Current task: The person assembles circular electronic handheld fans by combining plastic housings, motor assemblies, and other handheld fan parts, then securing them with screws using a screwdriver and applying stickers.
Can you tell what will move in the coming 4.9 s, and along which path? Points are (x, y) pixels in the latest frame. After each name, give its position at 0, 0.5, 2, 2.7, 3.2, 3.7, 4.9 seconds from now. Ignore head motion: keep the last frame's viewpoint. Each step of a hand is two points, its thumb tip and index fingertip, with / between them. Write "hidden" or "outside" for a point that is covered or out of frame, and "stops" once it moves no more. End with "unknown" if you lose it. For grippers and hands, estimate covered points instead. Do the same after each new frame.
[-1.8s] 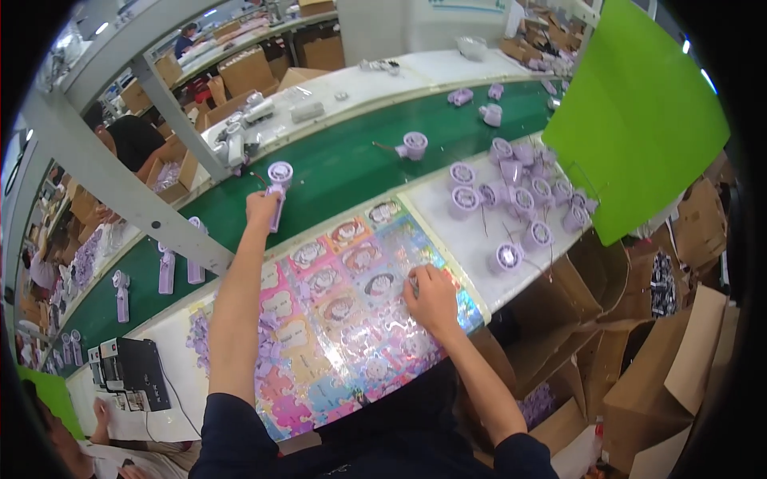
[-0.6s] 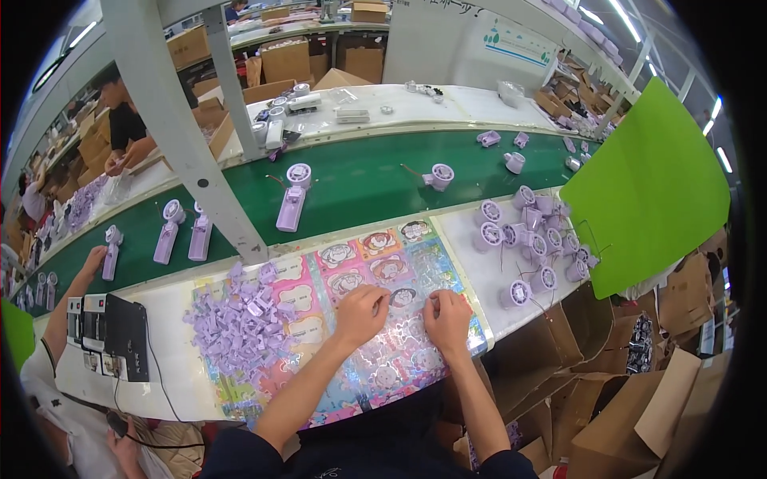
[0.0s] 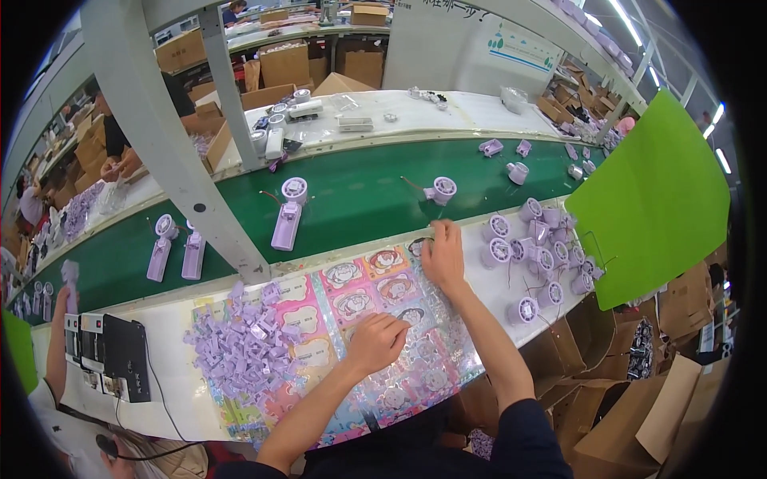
round purple fan head with wires: (443, 190) (440, 192) (391, 277) (392, 283) (387, 290) (390, 315) (393, 330)
small purple hinge clip: hidden hidden (417, 329) (432, 339) (435, 334) (413, 324) (411, 327)
left hand: (403, 331)/(405, 328) (398, 323)/(400, 320) (389, 325)/(393, 300) (383, 311)/(380, 275) (391, 311)/(391, 289) (389, 328)/(399, 296) (400, 338)/(397, 317)
right hand: (427, 243)/(435, 222) (432, 205)/(437, 183) (418, 326)/(416, 321) (423, 338)/(444, 317) (433, 340)/(436, 331) (416, 328)/(420, 311) (412, 325)/(416, 317)

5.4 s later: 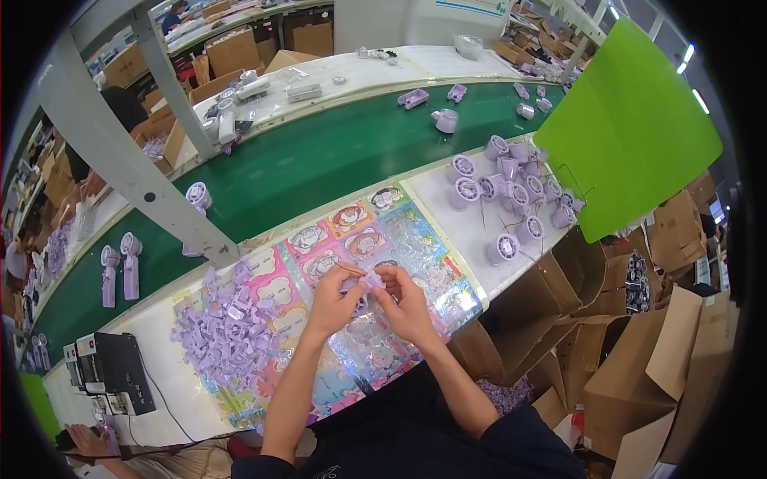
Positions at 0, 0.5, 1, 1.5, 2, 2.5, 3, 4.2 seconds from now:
round purple fan head with wires: (357, 293) (364, 297) (442, 239) (445, 216) stops
small purple hinge clip: (373, 283) (379, 289) (466, 236) (455, 236) stops
small purple hinge clip: hidden hidden hidden hidden hidden (279, 312) (417, 253) (416, 269)
left hand: (363, 284)/(361, 275) (367, 287)/(365, 287) (386, 290)/(381, 270) (390, 294)/(387, 284) (390, 289)/(388, 280) (390, 294)/(390, 282) (383, 290)/(381, 286) (367, 277)/(368, 278)
right hand: (372, 289)/(376, 270) (377, 297)/(376, 281) (470, 237)/(469, 233) (467, 245)/(468, 244) (396, 264)/(396, 254) (286, 317)/(283, 303) (417, 257)/(416, 246) (406, 270)/(414, 260)

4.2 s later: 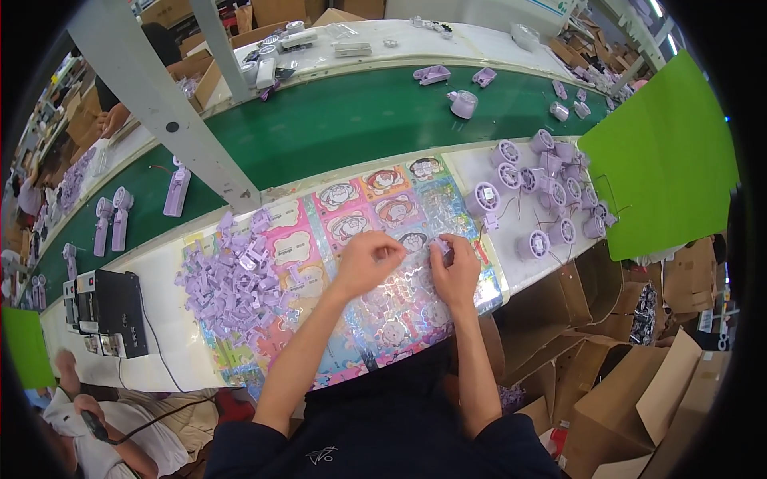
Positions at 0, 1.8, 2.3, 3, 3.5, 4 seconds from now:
round purple fan head with wires: (463, 104) (463, 104) (463, 104) (463, 104) (431, 109) (361, 200)
small purple hinge clip: (443, 248) (443, 248) (439, 246) (416, 208) (405, 190) (392, 169)
left hand: (392, 246)/(393, 247) (333, 219)/(327, 238) (331, 213)/(327, 230) (393, 217)/(380, 227) (409, 211)/(399, 218) (343, 176)/(382, 167)
right hand: (434, 247)/(443, 238) (434, 247)/(443, 238) (433, 247)/(442, 238) (426, 213)/(417, 197) (420, 123)/(438, 102) (381, 202)/(379, 152)

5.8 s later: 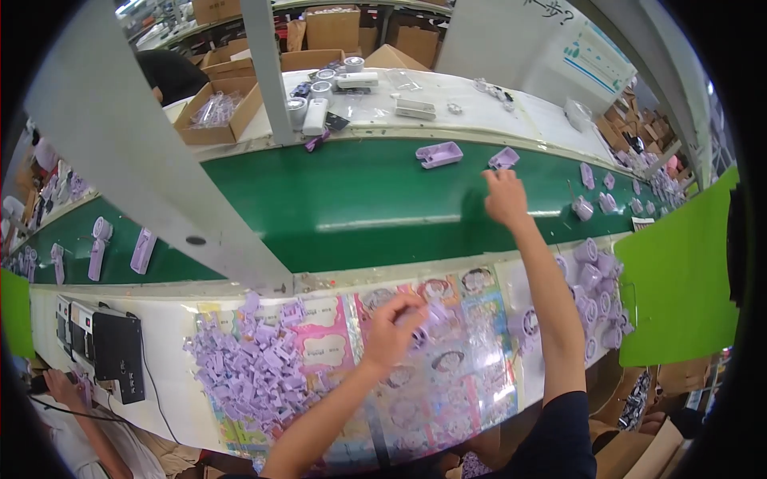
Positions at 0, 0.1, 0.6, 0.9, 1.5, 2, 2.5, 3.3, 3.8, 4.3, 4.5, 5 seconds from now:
round purple fan head with wires: (425, 323) (414, 323) (414, 320) (414, 336) (469, 396) (483, 410) (488, 415) (490, 419) (479, 314) (489, 338) stops
purple fan handle shell: (503, 159) (500, 157) (418, 169) (429, 234) (433, 314) (432, 334) (427, 375) (434, 380) (380, 266) (372, 271) stops
purple fan handle shell: (440, 154) (440, 154) (421, 156) (409, 237) (453, 310) (453, 310) (453, 310) (453, 310) (453, 310) (453, 310) (453, 310) (430, 328)
small purple hinge clip: (440, 315) (435, 314) (438, 312) (434, 328) (495, 389) (490, 403) (467, 411) (468, 415) (408, 272) (390, 256) stops
left hand: (419, 308)/(418, 306) (429, 322)/(425, 316) (430, 324)/(426, 317) (423, 318)/(423, 311) (442, 355)/(453, 328) (412, 353)/(422, 338) (405, 369)/(419, 340) (431, 367)/(431, 340) (370, 224)/(352, 220) (339, 202)/(319, 189) (401, 264)/(425, 237) (419, 344)/(423, 333)
right hand: (493, 194)/(486, 175) (491, 179)/(487, 155) (425, 188)/(429, 171) (428, 265)/(424, 244) (432, 399)/(465, 353) (443, 389)/(472, 364) (447, 384)/(478, 356) (457, 370)/(480, 342) (440, 359)/(449, 348) (435, 357)/(444, 346) (447, 356)/(455, 346) (470, 361)/(482, 349)

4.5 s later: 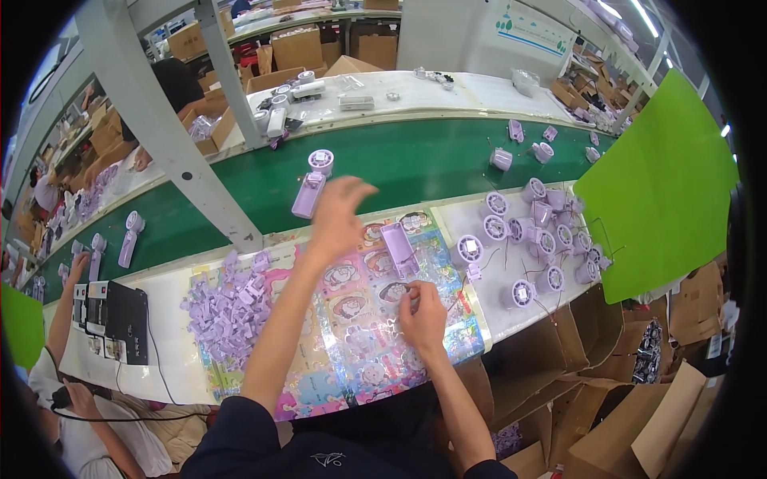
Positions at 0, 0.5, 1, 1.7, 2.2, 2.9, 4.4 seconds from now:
round purple fan head with wires: (467, 250) (467, 250) (461, 252) (451, 261) (414, 276) (406, 273) (299, 161)
purple fan handle shell: (400, 250) (378, 265) (386, 284) (373, 278) (374, 290) (367, 284) (289, 197)
small purple hinge clip: (473, 271) (473, 271) (453, 268) (421, 263) (386, 286) (379, 283) (293, 180)
left hand: (348, 216)/(363, 190) (375, 284)/(377, 274) (385, 300)/(389, 262) (368, 299)/(370, 262) (381, 306)/(381, 269) (377, 291)/(375, 271) (366, 239)/(365, 239)
right hand: (405, 296)/(410, 285) (426, 298)/(434, 283) (465, 269)/(453, 242) (433, 258)/(455, 250) (395, 284)/(419, 259) (395, 281)/(413, 254) (403, 268)/(406, 264)

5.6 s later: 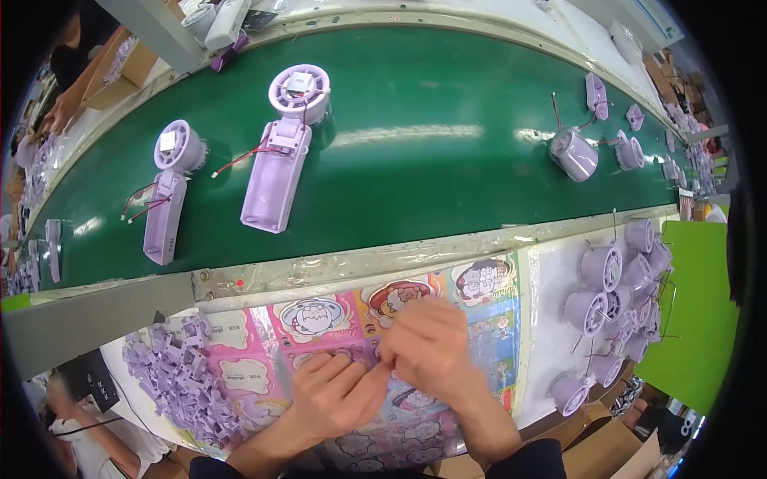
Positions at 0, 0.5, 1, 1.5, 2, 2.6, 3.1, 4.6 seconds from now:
round purple fan head with wires: (573, 154) (573, 154) (573, 154) (573, 154) (573, 154) (573, 154) (573, 154) (367, 419)
small purple hinge clip: hidden hidden hidden (259, 406) (259, 406) (404, 404) (415, 398) (406, 396)
left hand: (377, 377)/(377, 373) (381, 411)/(365, 407) (384, 387)/(374, 394) (375, 396)/(374, 396) (227, 410)/(165, 407) (222, 400)/(179, 389) (351, 350)/(346, 338) (370, 405)/(379, 385)
right hand: (385, 352)/(394, 347) (373, 396)/(368, 378) (372, 369)/(375, 360) (378, 318)/(367, 320) (288, 397)/(272, 382) (400, 386)/(407, 371) (423, 383)/(412, 374) (404, 386)/(409, 364)

